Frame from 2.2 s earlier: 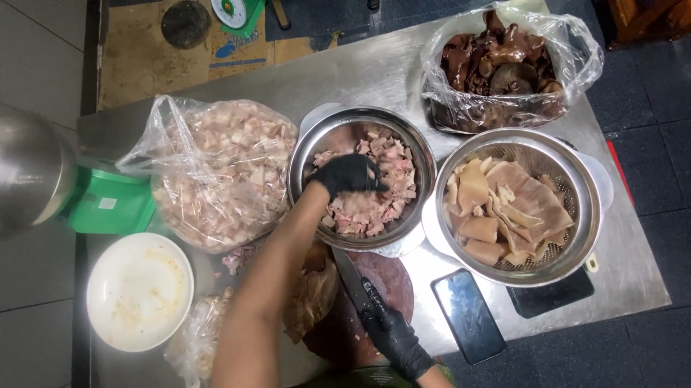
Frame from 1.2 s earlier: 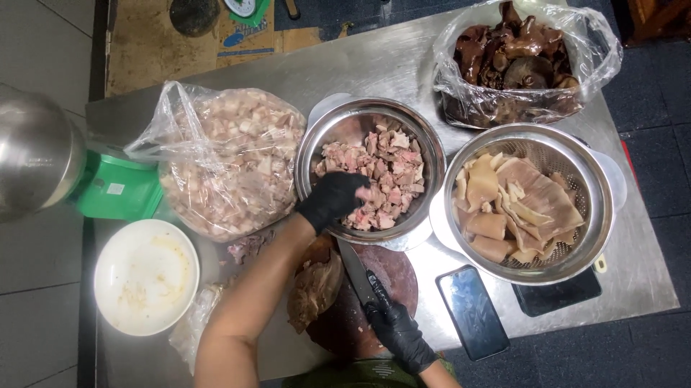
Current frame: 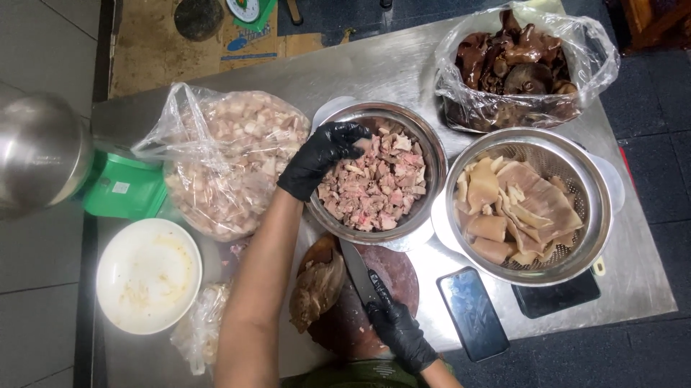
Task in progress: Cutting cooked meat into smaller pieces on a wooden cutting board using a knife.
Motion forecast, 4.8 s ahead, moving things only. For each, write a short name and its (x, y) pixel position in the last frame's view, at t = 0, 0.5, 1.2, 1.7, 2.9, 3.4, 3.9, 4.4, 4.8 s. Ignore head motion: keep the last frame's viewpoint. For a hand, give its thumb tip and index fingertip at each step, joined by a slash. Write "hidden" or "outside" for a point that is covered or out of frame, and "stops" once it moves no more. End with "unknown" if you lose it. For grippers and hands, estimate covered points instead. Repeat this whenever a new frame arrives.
black-handled kitchen knife: (366, 281) (367, 285) (366, 284) (366, 283) (366, 284) (366, 285) (367, 284) (366, 286) (375, 305)
left hand: (364, 156)/(368, 136) (417, 190)/(418, 149) (369, 162)/(358, 151) (375, 159)/(379, 140) (369, 178)/(383, 163) (377, 152)/(379, 124) (353, 153)/(357, 142) (340, 172)/(336, 172) (349, 178)/(347, 167)
right hand: (369, 307)/(371, 276) (372, 309)/(373, 278) (371, 310)/(372, 279) (370, 310)/(371, 277) (369, 312)/(372, 278) (369, 312)/(371, 276) (368, 310)/(373, 276) (369, 313)/(376, 276) (381, 342)/(386, 303)

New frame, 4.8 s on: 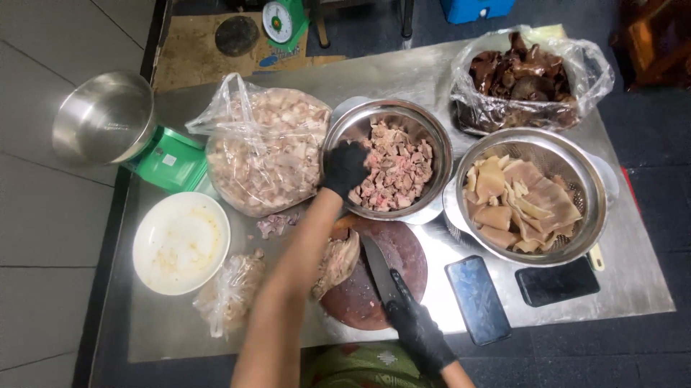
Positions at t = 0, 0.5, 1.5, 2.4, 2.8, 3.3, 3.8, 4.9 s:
black-handled kitchen knife: (384, 278) (427, 285) hidden (401, 298) (439, 265) (394, 253) stops
small pink piece of meat: hidden (378, 197) hidden (374, 255) (379, 235) hidden hidden hidden
left hand: (367, 166)/(366, 156) (384, 206)/(383, 186) (319, 162)/(317, 138) (371, 271)/(369, 260) (379, 237)/(384, 234) (378, 161)/(394, 135) (398, 133)/(405, 120) (394, 135)/(382, 127)
right hand: (388, 313)/(395, 276) (428, 319)/(440, 285) (458, 379)/(466, 335) (426, 311)/(412, 306) (437, 301)/(450, 270) (394, 276)/(408, 248) (394, 277)/(407, 248) (391, 278)/(403, 251)

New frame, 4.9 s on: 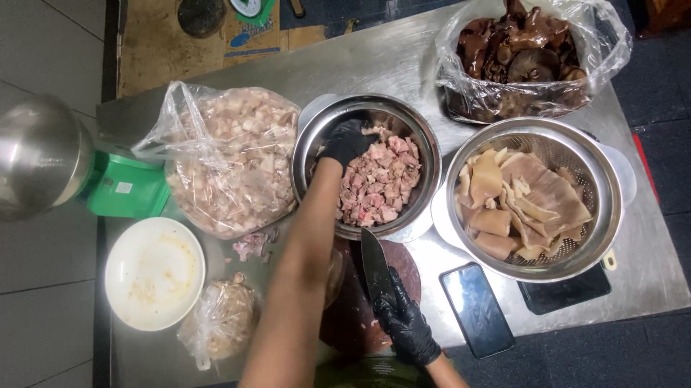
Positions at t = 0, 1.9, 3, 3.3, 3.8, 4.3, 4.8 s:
pile of chopped cooked meat: (378, 176) (366, 174) (365, 174) (370, 173) (364, 167) (372, 171) (364, 164)
left hand: (374, 134)/(361, 124) (387, 203)/(403, 155) (399, 156)/(403, 159) (361, 147)/(369, 151) (356, 198)/(394, 173) (384, 140)/(374, 126) (366, 210)/(391, 181)

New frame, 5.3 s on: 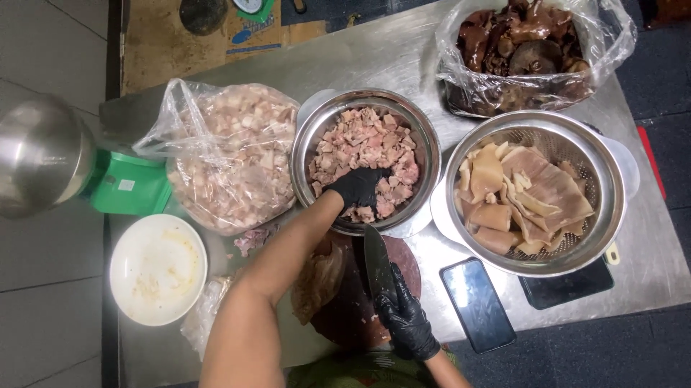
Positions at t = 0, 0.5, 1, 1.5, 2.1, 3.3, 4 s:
left hand: (368, 199)/(391, 170) (389, 174)/(398, 159) (368, 127)/(376, 116) (360, 142)/(379, 133) (359, 165)/(375, 151) (381, 165)/(383, 147) (399, 162)/(407, 134)

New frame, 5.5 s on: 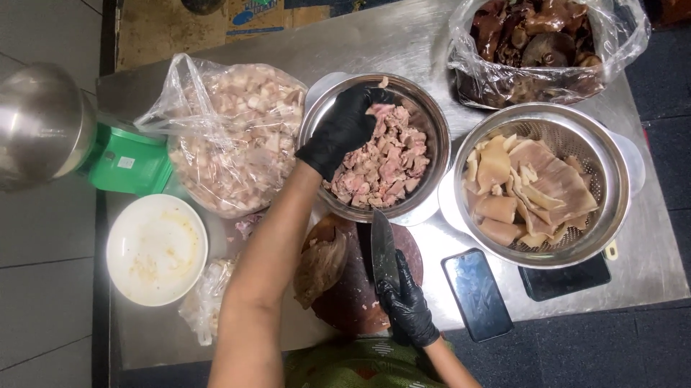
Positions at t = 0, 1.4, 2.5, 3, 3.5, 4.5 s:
black-handled kitchen knife: (385, 259) (384, 258) (384, 260) (385, 260) (384, 261) (411, 271)
left hand: (381, 108)/(388, 99) (388, 164)/(397, 167) (391, 146)/(390, 142) (354, 119)/(354, 97) (356, 116)/(360, 103) (333, 254)/(318, 236)
right hand: (383, 286)/(398, 252) (383, 287)/(398, 254) (383, 287)/(398, 253) (383, 287)/(397, 252) (383, 287)/(399, 253) (410, 305)/(429, 270)

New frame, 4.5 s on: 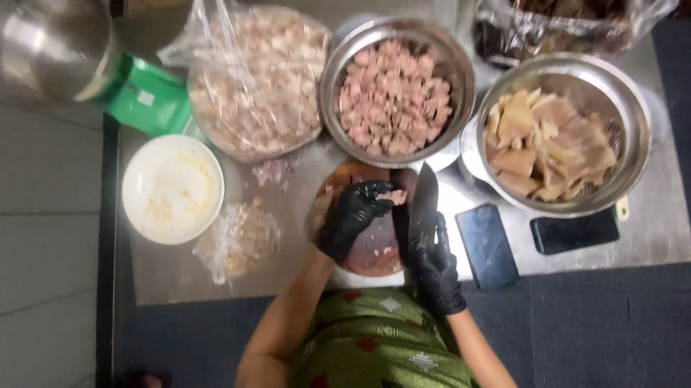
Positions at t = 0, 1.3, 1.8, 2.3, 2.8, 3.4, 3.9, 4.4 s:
black-handled kitchen knife: (423, 216) (461, 212) (453, 210) (441, 213) (443, 218) (407, 219) (385, 232) (373, 211)
large chunk of cooked meat: (322, 209) (322, 209) (322, 209) (322, 209) (322, 209) (336, 199) (334, 215) (331, 209)
small pink piece of meat: (394, 197) (368, 151) hidden hidden hidden hidden hidden hidden
left hand: (344, 202)/(331, 182) (372, 156)/(378, 151) (402, 99)/(419, 76) (391, 64)/(393, 31) (379, 55)/(387, 31) (365, 198)/(349, 187) (369, 214)/(365, 207) (369, 212)/(368, 206)
right hand: (420, 247)/(442, 215) (457, 246)/(452, 238) (444, 244)/(469, 215) (436, 248)/(457, 219) (437, 252)/(459, 222) (415, 250)/(412, 231) (386, 248)/(397, 245) (378, 232)/(391, 244)

